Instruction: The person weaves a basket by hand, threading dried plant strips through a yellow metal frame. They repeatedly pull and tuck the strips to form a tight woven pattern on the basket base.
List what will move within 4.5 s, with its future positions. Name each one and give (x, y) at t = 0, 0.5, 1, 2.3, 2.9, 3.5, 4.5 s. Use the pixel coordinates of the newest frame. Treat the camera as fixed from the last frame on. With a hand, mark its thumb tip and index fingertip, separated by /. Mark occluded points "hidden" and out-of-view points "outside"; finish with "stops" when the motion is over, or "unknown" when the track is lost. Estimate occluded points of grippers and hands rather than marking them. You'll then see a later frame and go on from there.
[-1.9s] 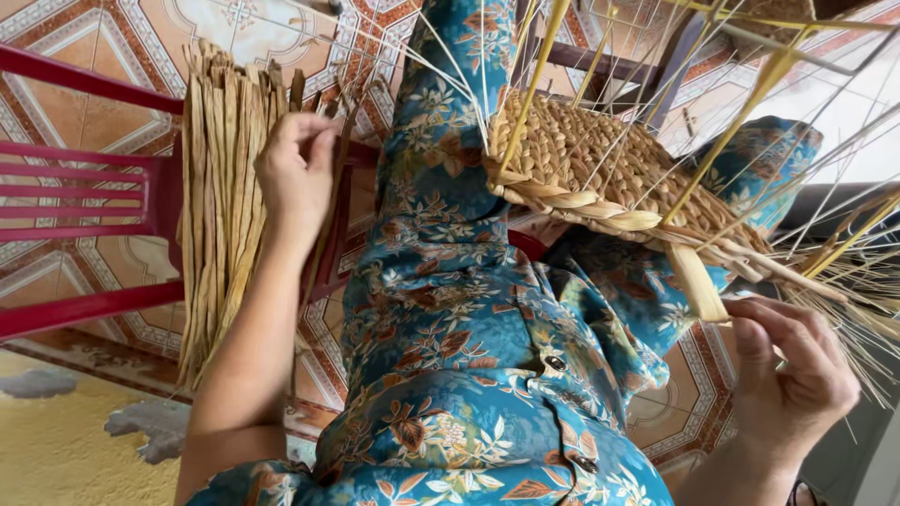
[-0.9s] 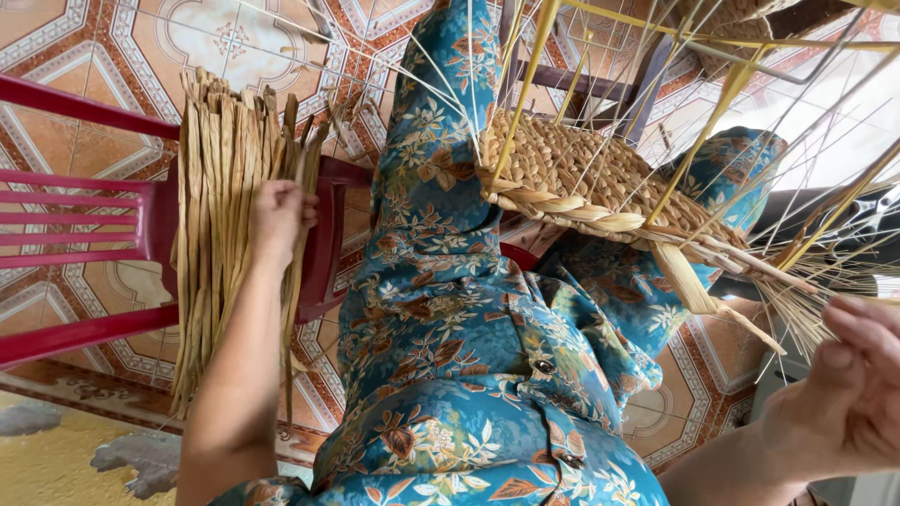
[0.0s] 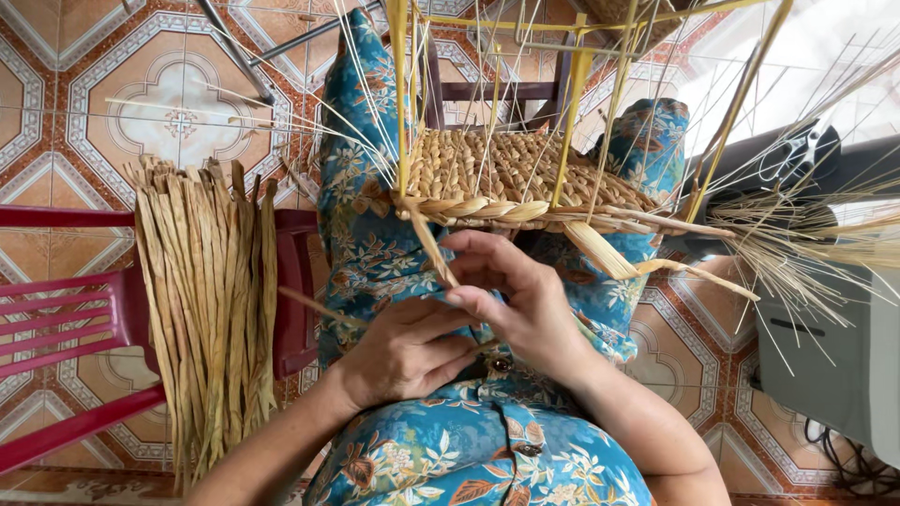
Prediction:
woven basket with yellow metal frame: (509, 162) (509, 162) (438, 213) (440, 250) (453, 247) (454, 259) (471, 252)
long dried plant strip: (450, 281) (531, 354) (522, 286) (565, 335) (589, 352) (624, 332) (700, 482)
left hand: (469, 360)/(470, 343) (498, 357)/(507, 333) (488, 278)/(497, 252) (490, 318)/(481, 305) (521, 334)/(524, 317) (499, 340)/(515, 334) (557, 332)/(561, 312)
right hand: (454, 296)/(448, 245) (654, 382)/(629, 374) (733, 380)/(742, 360) (523, 352)/(537, 340) (620, 376)/(622, 357) (557, 313)/(558, 310) (617, 340)/(614, 333)

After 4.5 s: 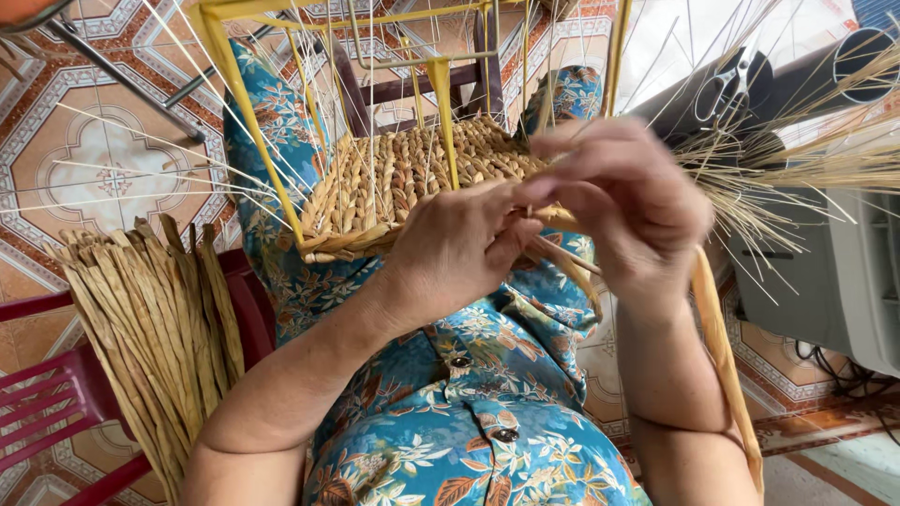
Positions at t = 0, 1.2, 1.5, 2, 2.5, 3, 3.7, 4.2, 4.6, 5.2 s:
woven basket with yellow metal frame: (429, 169) (430, 188) (427, 188) (433, 203) (437, 192) (442, 180) (434, 177) (429, 177) (427, 181) (421, 180)
long dried plant strip: (707, 309) (608, 247) (625, 251) (655, 258) (657, 254) (661, 227) (657, 212) (652, 177) (704, 206) hidden
left hand: (533, 220)/(532, 199) (528, 222)/(526, 212) (541, 252)/(535, 238) (539, 255)/(530, 248) (540, 256)/(538, 245) (545, 237)/(547, 222) (534, 230)/(534, 215) (536, 228)/(532, 211) (534, 223)/(525, 210) (548, 222)/(551, 203)
right hand: (586, 181)/(579, 172) (533, 279)/(538, 268) (566, 243)/(551, 231) (597, 271)/(599, 255) (563, 250)/(574, 229) (595, 222)/(568, 200) (565, 212)/(572, 201) (548, 209)/(562, 166) (704, 176)/(716, 159) (574, 213)/(602, 185)

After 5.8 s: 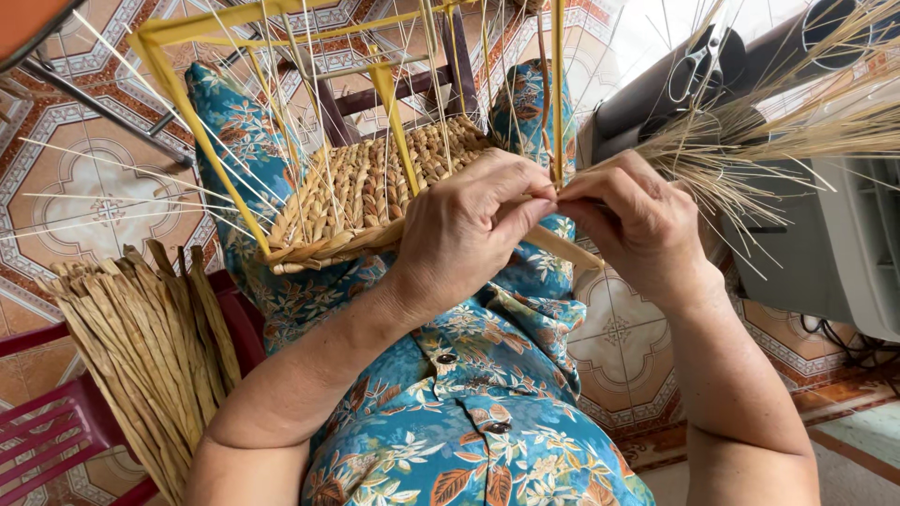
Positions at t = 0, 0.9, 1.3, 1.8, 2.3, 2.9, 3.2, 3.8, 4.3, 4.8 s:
woven basket with yellow metal frame: (394, 174) (388, 182) (389, 181) (387, 180) (383, 178) (381, 178) (379, 177) (373, 187) (374, 187) (365, 189)
left hand: (547, 206)/(542, 193) (525, 201)/(511, 193) (550, 236)/(546, 193) (524, 221)/(523, 219) (539, 236)/(520, 228) (513, 186)/(501, 195) (511, 186)/(501, 192) (516, 241)/(517, 208) (489, 228)/(511, 190) (499, 204)/(515, 180)
right hand: (565, 206)/(576, 192) (587, 252)/(594, 230) (620, 222)/(618, 205) (546, 219)/(554, 212) (595, 101)/(599, 73) (552, 171)/(533, 146) (527, 160)/(506, 140) (625, 192)/(599, 189) (750, 200)/(732, 188) (553, 251)/(550, 222)

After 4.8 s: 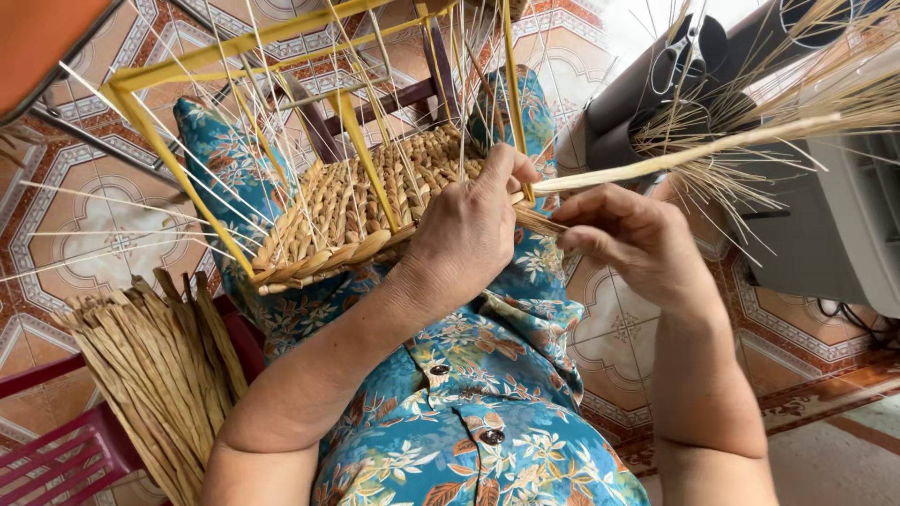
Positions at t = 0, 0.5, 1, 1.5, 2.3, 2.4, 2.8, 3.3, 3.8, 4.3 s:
woven basket with yellow metal frame: (377, 188) (379, 188) (345, 137) (379, 134) (427, 172) (421, 167) (410, 169) (416, 158) (422, 142) (424, 147)
left hand: (507, 193)/(521, 168) (550, 173)/(531, 155) (311, 54)/(290, 81) (166, 224)/(99, 230) (297, 239)/(288, 224) (296, 225)/(283, 218) (287, 208)/(279, 198) (276, 181)/(275, 172) (298, 132)/(292, 119) (432, 195)/(395, 181)
right hand: (563, 236)/(558, 208) (532, 165)/(536, 158) (538, 185)/(538, 152) (669, 56)/(626, 42) (620, 165)/(653, 117) (632, 147)/(645, 111) (368, 267)/(348, 238) (359, 196)/(347, 172) (465, 134)/(476, 126) (500, 150)/(528, 134)

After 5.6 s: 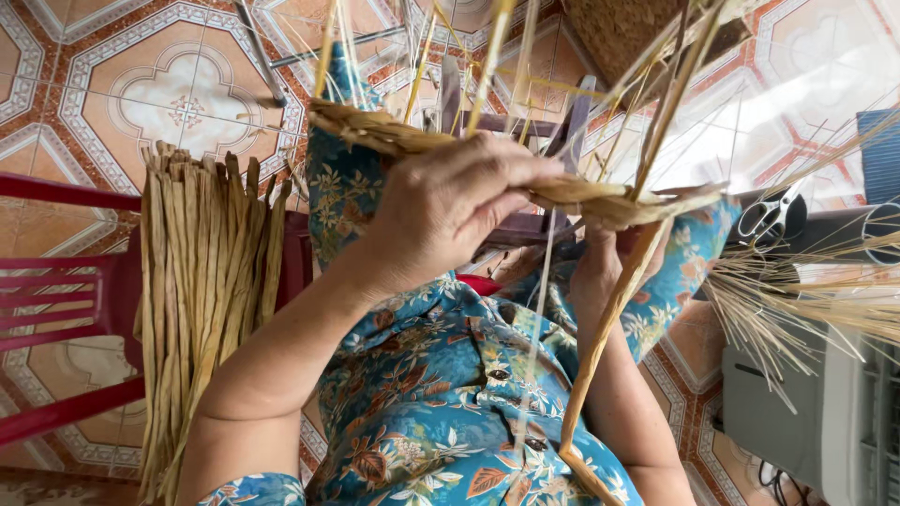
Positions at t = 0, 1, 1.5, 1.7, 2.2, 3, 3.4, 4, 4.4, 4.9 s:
woven basket with yellow metal frame: (506, 148) (549, 216) (552, 227) (554, 232) (545, 229) (545, 232) (547, 231) (577, 236) stops
left hand: (538, 199)/(562, 162) (581, 285)/(599, 262) (612, 289)/(635, 271) (624, 282)/(636, 261) (629, 265)/(611, 264) (627, 279)/(603, 272) (613, 274)/(602, 267) (618, 311)/(603, 277) (562, 281)/(561, 272) (521, 274)/(523, 270)
right hand: (605, 213)/(659, 191) (748, 275)/(745, 268) (640, 291)/(673, 257) (635, 294)/(671, 277) (645, 295)/(662, 297) (636, 291)/(646, 286) (654, 283)/(647, 273) (669, 232)/(677, 227) (681, 269)/(706, 248) (708, 299)/(742, 274)

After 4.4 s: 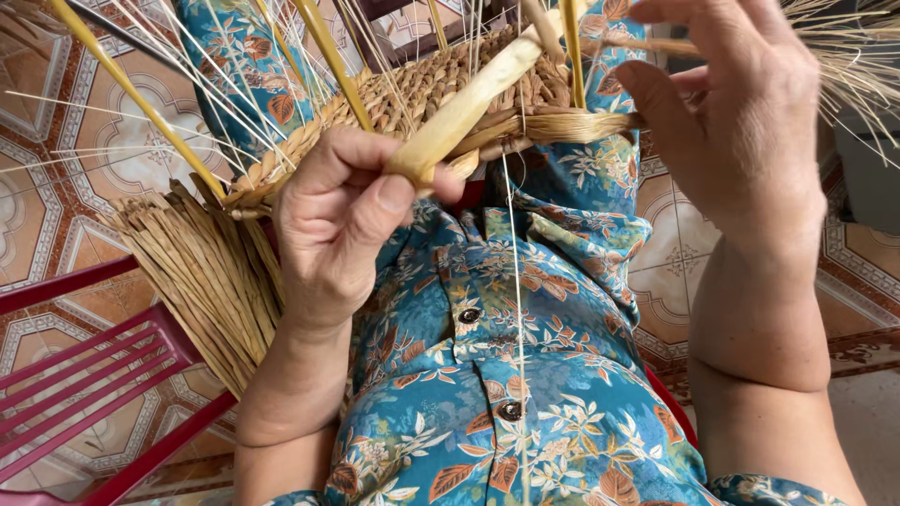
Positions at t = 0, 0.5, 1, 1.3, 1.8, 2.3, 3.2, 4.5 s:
left hand: (405, 179)/(410, 164) (379, 187)/(396, 176) (354, 199)/(373, 184) (408, 264)/(401, 214) (313, 309)/(321, 281) (305, 278)/(317, 256) (493, 117)/(467, 107) (481, 152)/(471, 127)
right hand: (641, 56)/(660, 1) (723, 78)/(762, 8) (872, 17)/outside (623, 128)/(620, 82) (585, 118)/(611, 73) (611, 95)/(631, 73) (566, 111)/(558, 60) (720, 160)/(704, 139)

